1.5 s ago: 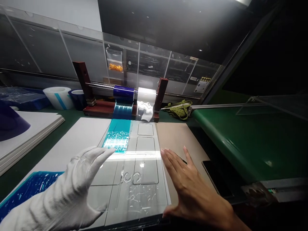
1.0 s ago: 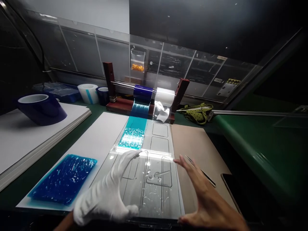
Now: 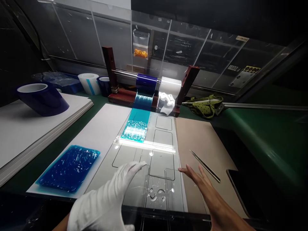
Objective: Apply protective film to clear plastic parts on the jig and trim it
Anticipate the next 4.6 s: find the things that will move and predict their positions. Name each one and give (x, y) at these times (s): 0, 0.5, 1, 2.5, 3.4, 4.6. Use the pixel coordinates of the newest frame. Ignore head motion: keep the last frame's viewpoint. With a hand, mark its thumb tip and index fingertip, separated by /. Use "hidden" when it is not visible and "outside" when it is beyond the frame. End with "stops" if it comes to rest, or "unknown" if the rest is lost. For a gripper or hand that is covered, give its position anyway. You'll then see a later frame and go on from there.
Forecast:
clear plastic plate: (135, 192) (143, 191) (146, 161) (159, 228) (167, 217) (158, 192)
clear plastic plate: (180, 196) (182, 188) (189, 134) (186, 136) stops
slim craft knife: (205, 166) (205, 166) (205, 166) outside outside (210, 179)
left hand: (125, 223)/(142, 162) (129, 207)/(150, 161) (153, 163)/(138, 139) outside/(167, 192) outside/(185, 179) (135, 173)/(169, 172)
right hand: (185, 228)/(191, 166) (201, 227)/(195, 160) (186, 139)/(200, 123) outside outside (162, 211)/(167, 163)

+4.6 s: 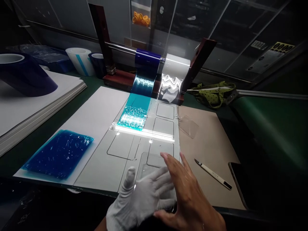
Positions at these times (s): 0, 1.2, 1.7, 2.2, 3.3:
clear plastic plate: (155, 183) (159, 153) stops
clear plastic plate: (188, 126) (188, 126) (189, 122) (191, 124) (161, 176)
left hand: (128, 165)/(168, 165) (70, 155)/(119, 142) (71, 158)/(116, 141) (118, 178)/(129, 145) (164, 200)/(163, 161)
right hand: (158, 205)/(167, 156) (162, 159)/(161, 132) (181, 117)/(187, 113) (200, 120)/(197, 122) (187, 180)/(182, 187)

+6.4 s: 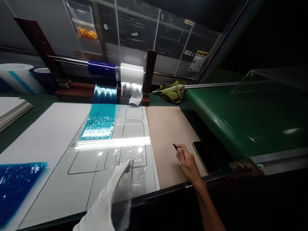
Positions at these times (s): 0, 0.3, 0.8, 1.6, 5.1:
clear plastic plate: (123, 196) (138, 200) (143, 201) (149, 200) outside
slim craft knife: (179, 151) (160, 192) (159, 197) (162, 203) (182, 149)
left hand: (129, 183)/(130, 162) (133, 185)/(140, 161) (137, 187)/(147, 163) outside/(158, 165) outside
right hand: (178, 148)/(173, 149) (159, 193)/(153, 199) outside/(153, 208) outside/(158, 212) unknown

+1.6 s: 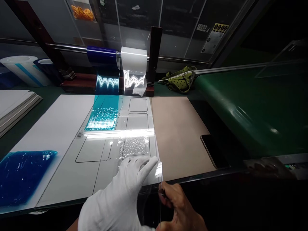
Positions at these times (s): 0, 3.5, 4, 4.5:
clear plastic plate: (149, 196) outside hidden hidden
slim craft knife: (165, 196) (188, 142) stops
left hand: outside/(160, 160) outside unknown

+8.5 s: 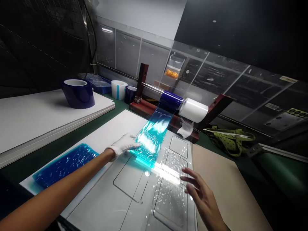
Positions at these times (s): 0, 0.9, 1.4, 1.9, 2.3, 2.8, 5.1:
clear plastic plate: hidden outside outside outside outside outside (109, 223)
slim craft knife: outside outside outside outside (187, 230) (182, 221) hidden
blue protective film strip: (152, 138) (128, 181) (132, 172) (136, 166) stops
left hand: (140, 142)/(139, 139) outside unknown

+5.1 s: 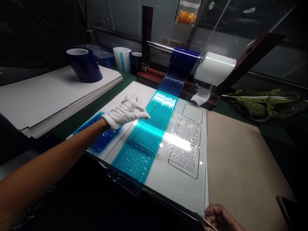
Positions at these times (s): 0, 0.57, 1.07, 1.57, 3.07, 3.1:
clear plastic plate: (183, 156) (183, 156) (182, 152) (185, 152) (153, 131) (153, 131)
slim craft knife: hidden (221, 173) (190, 137) (242, 176) hidden hidden

